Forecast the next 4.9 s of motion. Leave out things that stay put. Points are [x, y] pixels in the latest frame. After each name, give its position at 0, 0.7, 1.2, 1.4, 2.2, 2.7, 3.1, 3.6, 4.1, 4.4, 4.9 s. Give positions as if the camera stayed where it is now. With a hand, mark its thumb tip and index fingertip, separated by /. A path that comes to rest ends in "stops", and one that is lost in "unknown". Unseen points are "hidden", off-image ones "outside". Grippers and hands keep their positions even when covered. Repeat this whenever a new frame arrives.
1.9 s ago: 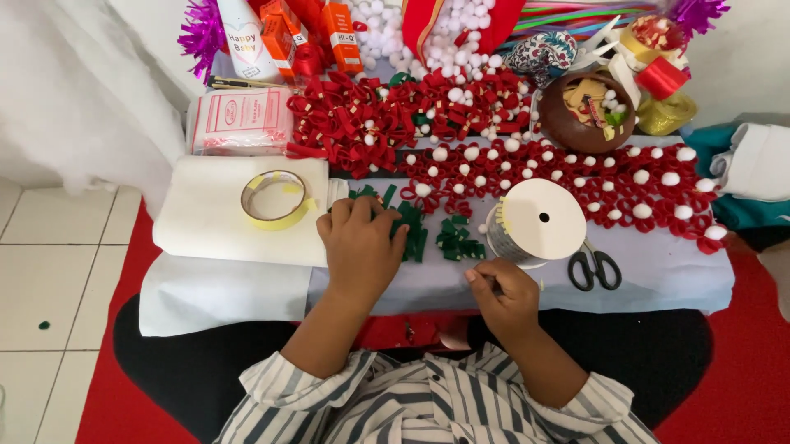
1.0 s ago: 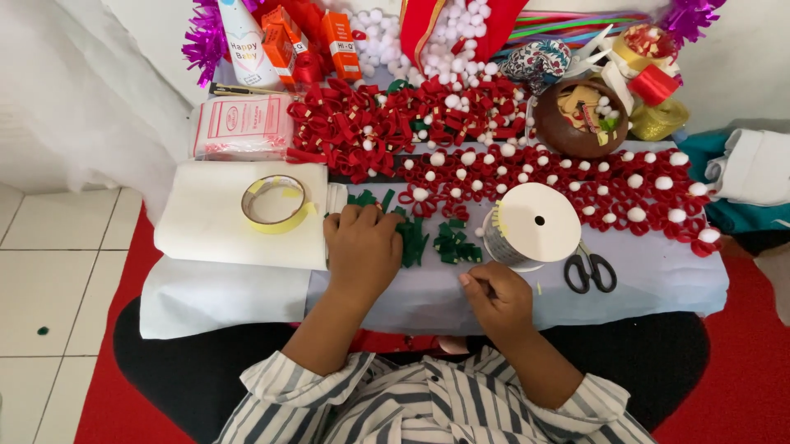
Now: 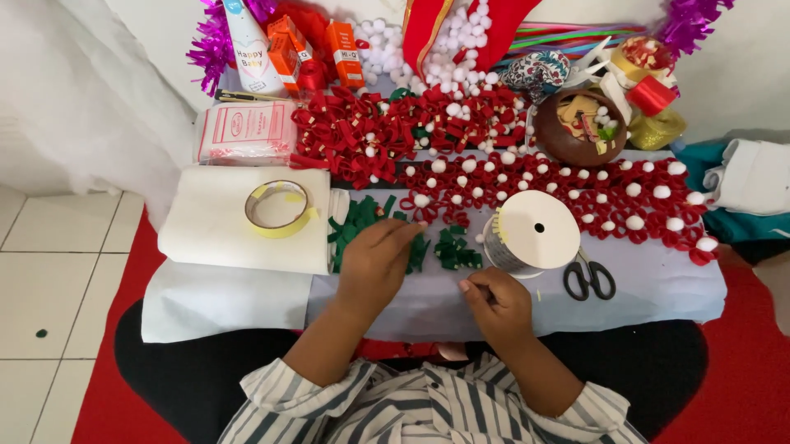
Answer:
small green felt strip: hidden [466, 285] [460, 266] [460, 266] [465, 272] stops
left hand: [411, 230]/[426, 221] [457, 281]/[475, 271] [459, 271]/[462, 249] [458, 270]/[463, 249] [458, 266]/[463, 255] [459, 271]/[460, 260] [461, 270]/[460, 263] [459, 271]/[459, 264] [463, 274]/[460, 267] [464, 276]/[461, 268] [459, 268]/[462, 256]
right hand: [465, 278]/[467, 290] [479, 274]/[470, 267] [476, 275]/[470, 266] [473, 279]/[466, 269] [470, 276]/[467, 266] [471, 276]/[468, 272] [468, 276]/[468, 271] [468, 277]/[470, 271] [470, 274]/[468, 269] [471, 275]/[469, 270] [471, 277]/[467, 276]

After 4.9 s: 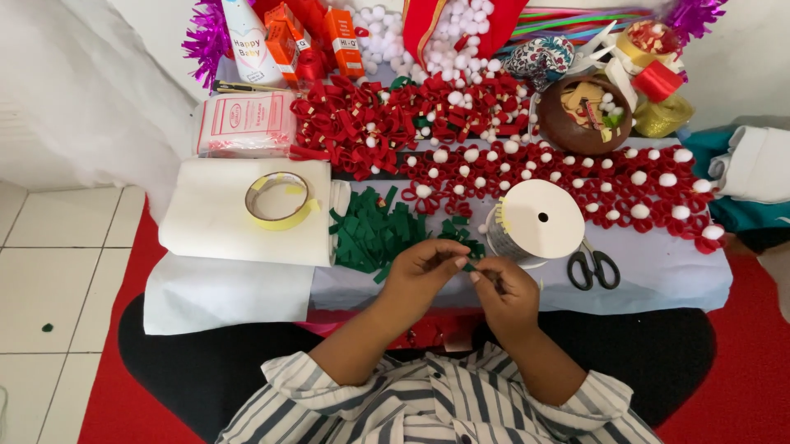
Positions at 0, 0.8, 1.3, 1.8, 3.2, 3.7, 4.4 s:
small green felt strip: [469, 266] [469, 266] [470, 270] [465, 264] [461, 254] stops
left hand: [465, 261]/[467, 249] [462, 270]/[468, 252] [463, 271]/[471, 255] [459, 267]/[464, 252] [455, 259]/[460, 247] [453, 260]/[458, 245] [456, 256]/[449, 231]
right hand: [476, 270]/[473, 269] [504, 262]/[505, 257] [509, 199]/[502, 200] [514, 201]/[503, 203] [469, 254]/[468, 247] stops

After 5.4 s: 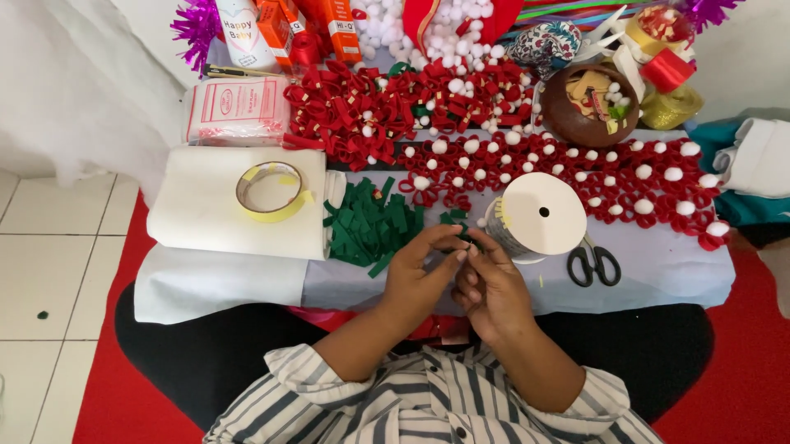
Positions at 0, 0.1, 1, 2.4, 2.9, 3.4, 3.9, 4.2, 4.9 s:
left hand: [462, 256]/[460, 229] [462, 254]/[457, 227] [460, 253]/[454, 220] [456, 248]/[452, 219] [456, 249]/[457, 224] [451, 228]/[464, 214] [411, 221]/[389, 216] [405, 216]/[397, 210] [409, 218]/[420, 202]
right hand: [473, 246]/[471, 234] [473, 246]/[470, 233] [472, 250]/[469, 247] [465, 255]/[471, 244] [466, 255]/[467, 258] [464, 260]/[468, 272] stops

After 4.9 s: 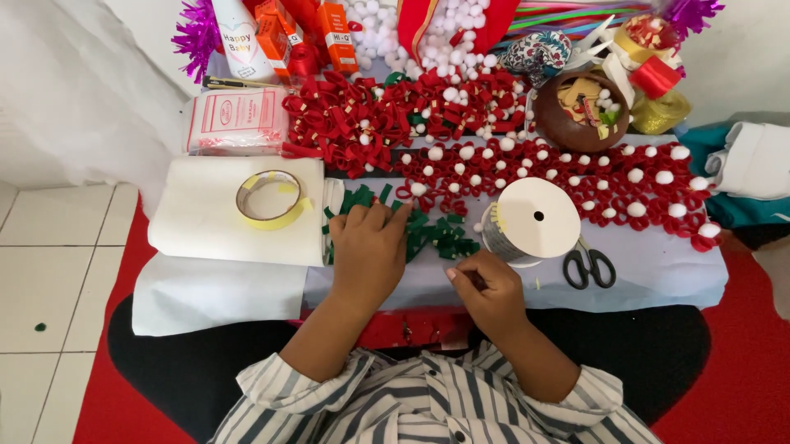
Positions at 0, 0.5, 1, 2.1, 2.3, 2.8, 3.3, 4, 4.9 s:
left hand: [401, 224]/[412, 208] [436, 238]/[445, 229] [425, 229]/[444, 222] [429, 247]/[454, 238] [433, 252]/[451, 246] [432, 257]/[444, 249] [430, 253]/[438, 241] [435, 249]/[435, 232] [444, 256]/[449, 244]
right hand: [452, 265]/[456, 279] [447, 258]/[450, 250] [452, 256]/[446, 258] [500, 205]/[486, 204] [499, 206]/[485, 208] [513, 207]/[499, 203] [465, 251]/[457, 248] [457, 252]/[449, 251] [457, 258]/[471, 241]

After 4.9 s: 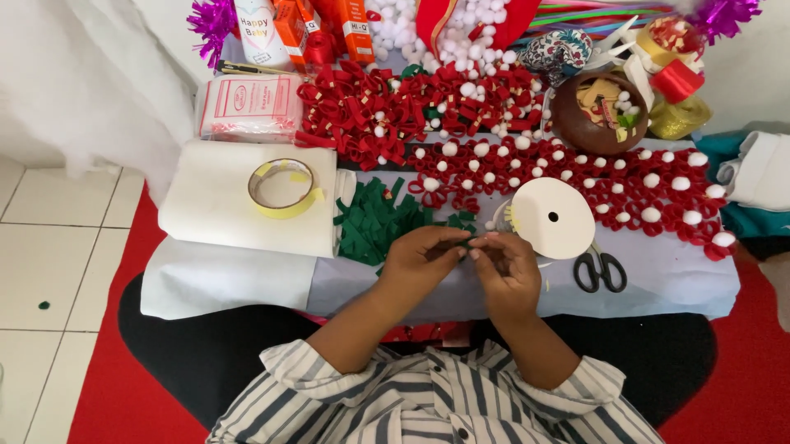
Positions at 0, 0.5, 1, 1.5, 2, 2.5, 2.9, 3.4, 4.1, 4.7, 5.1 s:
right hand: [474, 252]/[489, 235] [472, 251]/[486, 235] [480, 246]/[475, 241] [477, 245]/[474, 240] [472, 245]/[470, 238] [473, 242]/[471, 235] [468, 242]/[474, 234] [469, 241]/[466, 235] [468, 241]/[465, 236] [469, 244]/[465, 244] [475, 246]/[473, 236]

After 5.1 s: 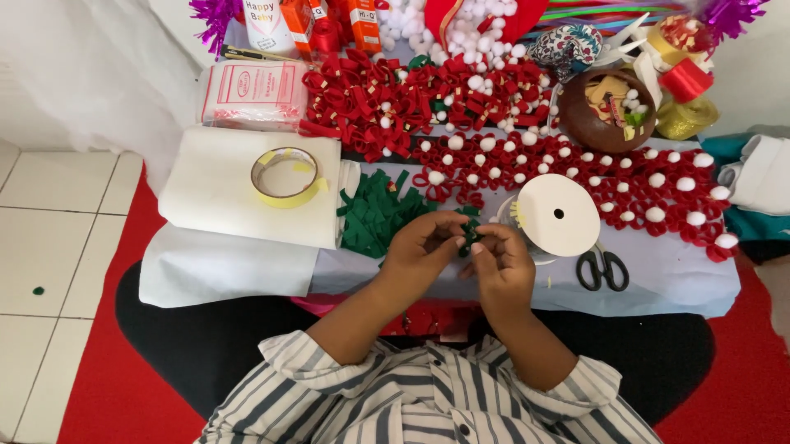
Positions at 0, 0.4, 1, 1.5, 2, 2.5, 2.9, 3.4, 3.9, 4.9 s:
small green felt strip: [469, 234] [468, 240] [459, 246] [477, 243] [469, 252] [471, 259] [474, 258] [468, 254] [470, 250] hidden
left hand: [460, 240]/[466, 220] [458, 242]/[468, 222] [453, 239]/[462, 223] [458, 242]/[470, 229] [460, 242]/[475, 235] [463, 246]/[478, 245] [463, 246]/[475, 246] [461, 246]/[471, 244] [461, 245]/[474, 239] [449, 232]/[455, 219]
right hand: [479, 243]/[477, 232] [472, 243]/[471, 239] [460, 254]/[462, 244] [480, 256]/[481, 242] [471, 261]/[475, 253] [474, 265]/[475, 260] [474, 268]/[482, 258] [473, 259]/[480, 252] [471, 253]/[474, 246] [534, 243]/[532, 242]

